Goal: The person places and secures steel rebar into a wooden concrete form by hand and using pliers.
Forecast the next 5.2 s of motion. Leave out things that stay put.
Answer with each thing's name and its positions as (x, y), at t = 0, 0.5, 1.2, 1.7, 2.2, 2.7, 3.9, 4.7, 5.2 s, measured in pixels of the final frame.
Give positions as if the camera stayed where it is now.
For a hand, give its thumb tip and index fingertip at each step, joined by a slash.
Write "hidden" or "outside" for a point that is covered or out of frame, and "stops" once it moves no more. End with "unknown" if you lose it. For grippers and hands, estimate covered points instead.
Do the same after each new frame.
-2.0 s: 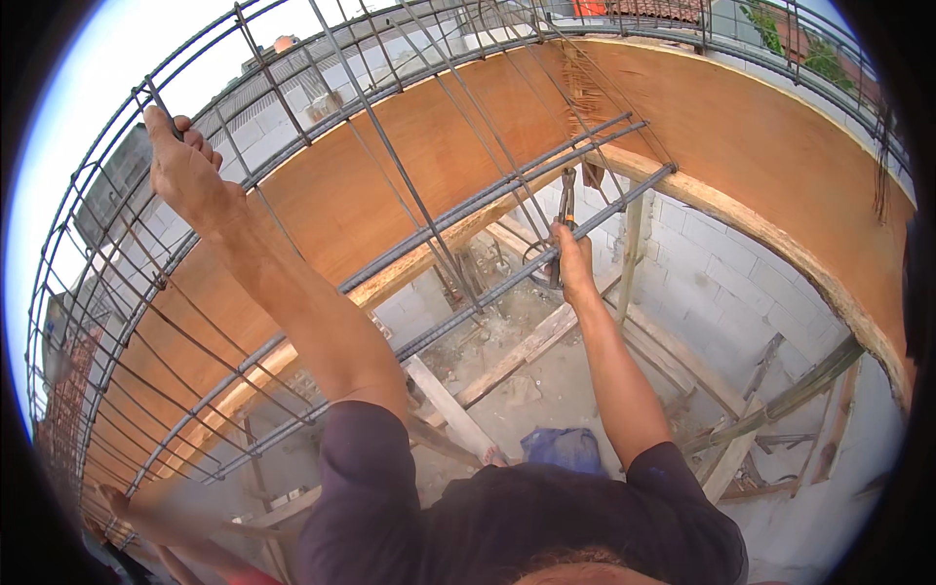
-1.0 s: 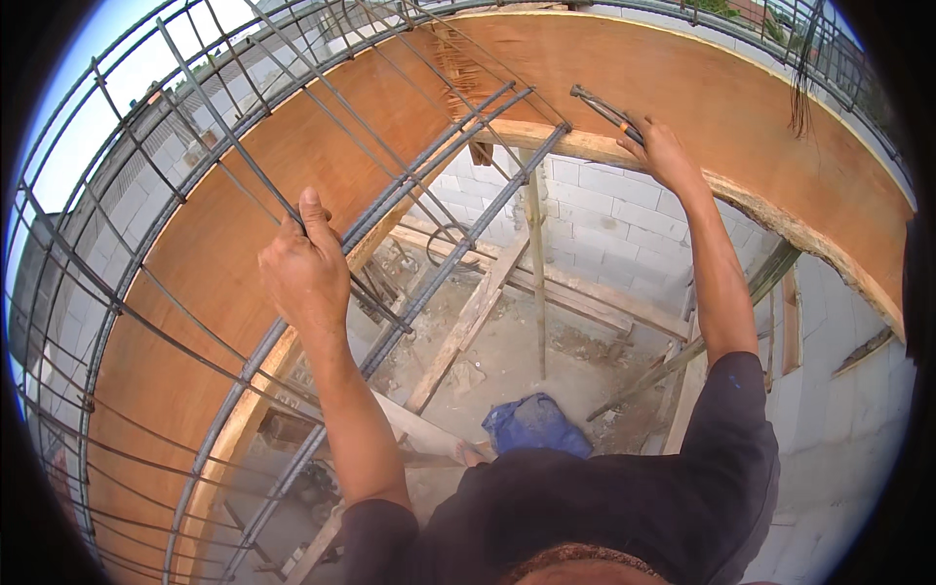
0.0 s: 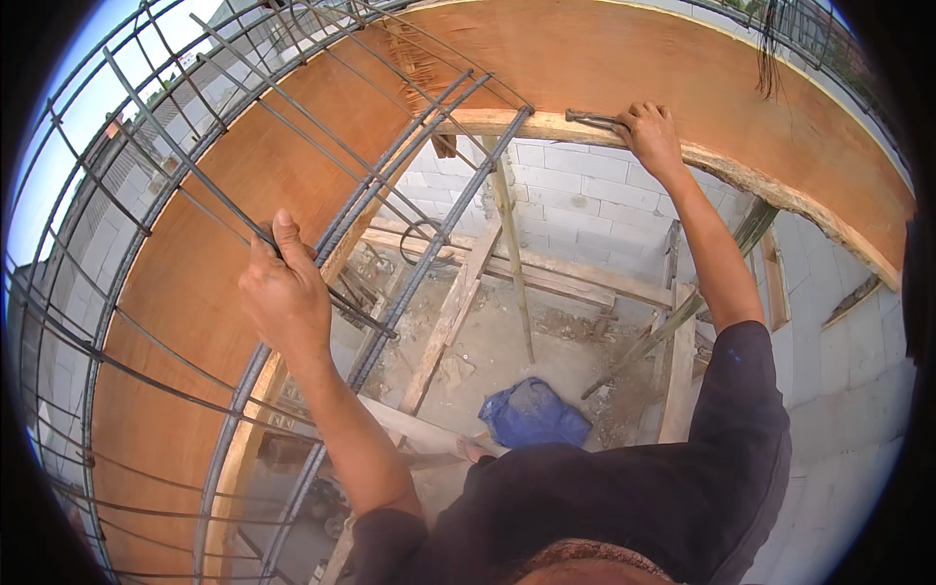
steel rebar cage with open stirrups: (300, 271) (307, 276) (300, 272) (304, 270) (313, 265) (303, 276) (309, 260) (321, 274) (313, 262)
left hand: (285, 212)/(295, 240) (287, 211)/(294, 238) (101, 92)/(110, 118) (144, 46)/(124, 97) (177, 23)/(150, 82) (156, 47)/(134, 105) (167, 40)/(143, 98) (166, 38)/(145, 102) (170, 22)/(146, 93)
right hand: (622, 129)/(625, 123) (414, 12)/(420, 14) (323, 4)/(323, 16) (322, 10)/(324, 21) outside (305, 4)/(315, 19) (299, 7)/(307, 14) outside/(325, 1) outside/(319, 14)

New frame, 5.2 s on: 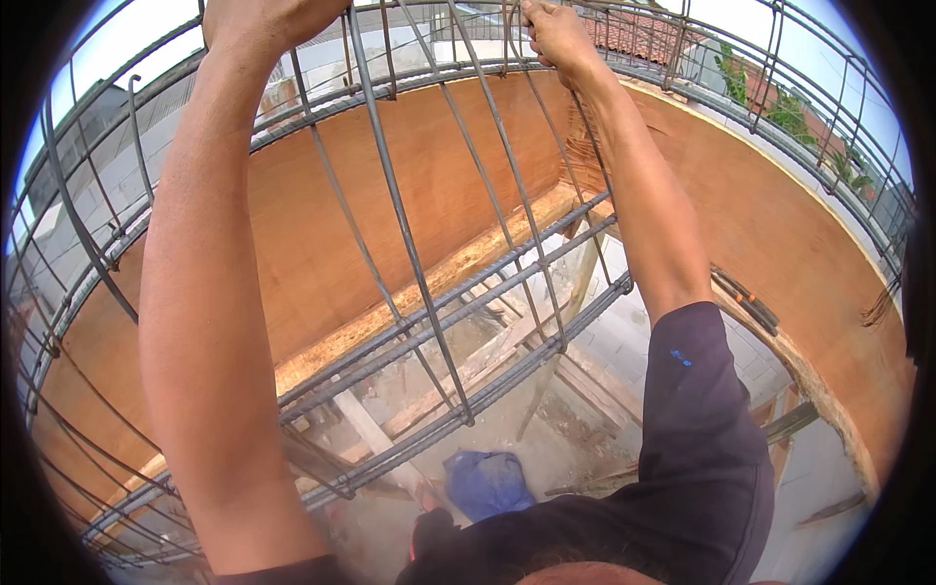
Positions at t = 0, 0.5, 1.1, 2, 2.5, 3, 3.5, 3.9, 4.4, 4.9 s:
steel rebar cage with open stirrups: (409, 292) (409, 291) (389, 294) (422, 307) (421, 275) (376, 289) (382, 276) (397, 300) (388, 292) (405, 303)
left hand: outside outside outside/(294, 8) outside outside outside outside outside/(298, 4) outside/(298, 3) outside

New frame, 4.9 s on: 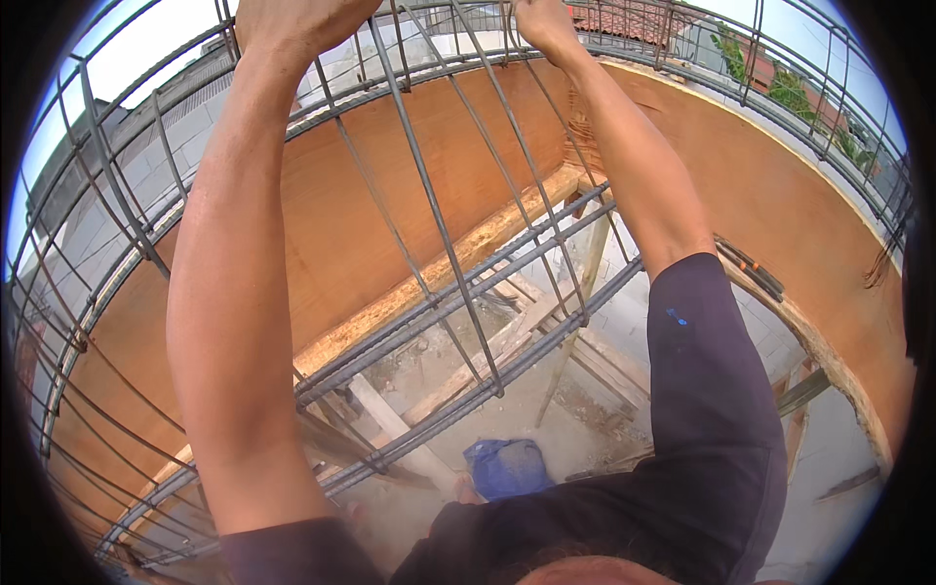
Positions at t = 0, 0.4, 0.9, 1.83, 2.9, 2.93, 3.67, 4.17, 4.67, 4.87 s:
steel rebar cage with open stirrups: (439, 278) (444, 277) (451, 271) (444, 282) (427, 271) (426, 273) (438, 271) (435, 263) (406, 286) (408, 288)
left hand: outside outside outside outside/(553, 1) (553, 5)/(550, 3) (552, 5)/(549, 4) outside outside outside outside
right hand: (555, 2)/(564, 10) (554, 15)/(558, 32) (581, 44)/(580, 59) (596, 53)/(602, 69) (595, 50)/(592, 62) (595, 50)/(592, 63) (596, 22)/(595, 30) (618, 2)/(627, 3) (535, 5)/(549, 14) (517, 7)/(528, 15)

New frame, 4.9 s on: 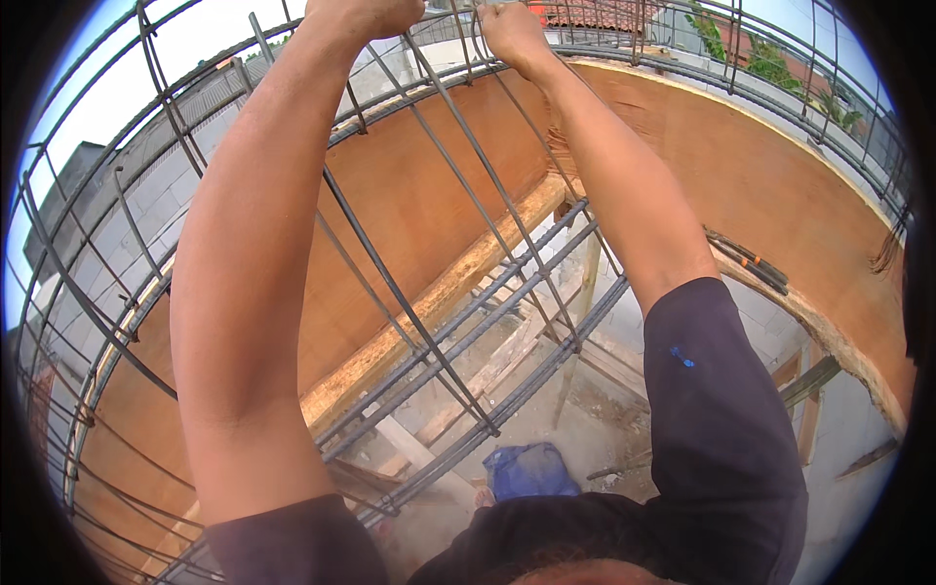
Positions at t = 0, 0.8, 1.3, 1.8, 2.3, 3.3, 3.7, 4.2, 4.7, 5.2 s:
steel rebar cage with open stirrups: (402, 322) (419, 302) (425, 312) (420, 287) (429, 286) (419, 307) (412, 327) (431, 324) (417, 325) (426, 328)
left hand: outside/(388, 2) outside outside (568, 8)/(532, 5) outside outside/(512, 0) outside (537, 4)/(527, 3) (530, 0)/(528, 4) (526, 4)/(526, 12)
right hand: (485, 9)/(498, 16) (499, 1)/(511, 19) (534, 14)/(539, 20) (551, 56)/(551, 62) (713, 190)/(707, 185) (664, 250)/(650, 264) (671, 249)/(652, 262) (678, 252)/(661, 267) (678, 251)/(654, 257) (613, 66)/(613, 56)

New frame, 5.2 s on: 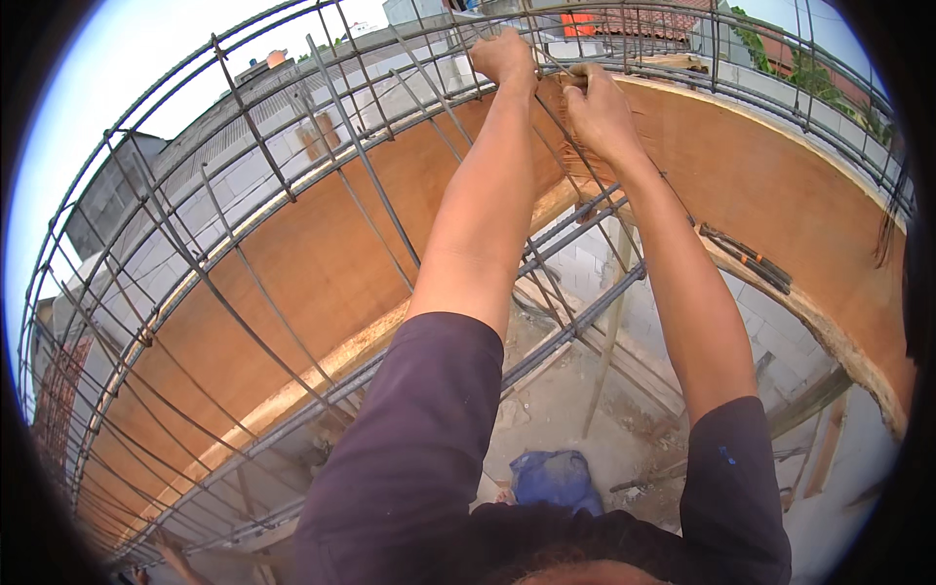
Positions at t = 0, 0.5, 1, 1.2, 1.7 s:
steel rebar cage with open stirrups: (431, 307) (423, 319) (434, 316) (429, 341) (425, 328)
left hand: (508, 35)/(508, 42) (559, 46)/(539, 46) (573, 53)/(554, 50) (570, 51)/(558, 52) (560, 30)/(543, 39)
right hand: (572, 82)/(577, 73) (560, 92)/(557, 94) (568, 89)/(569, 91) (562, 91)/(561, 97) (562, 92)/(563, 97)

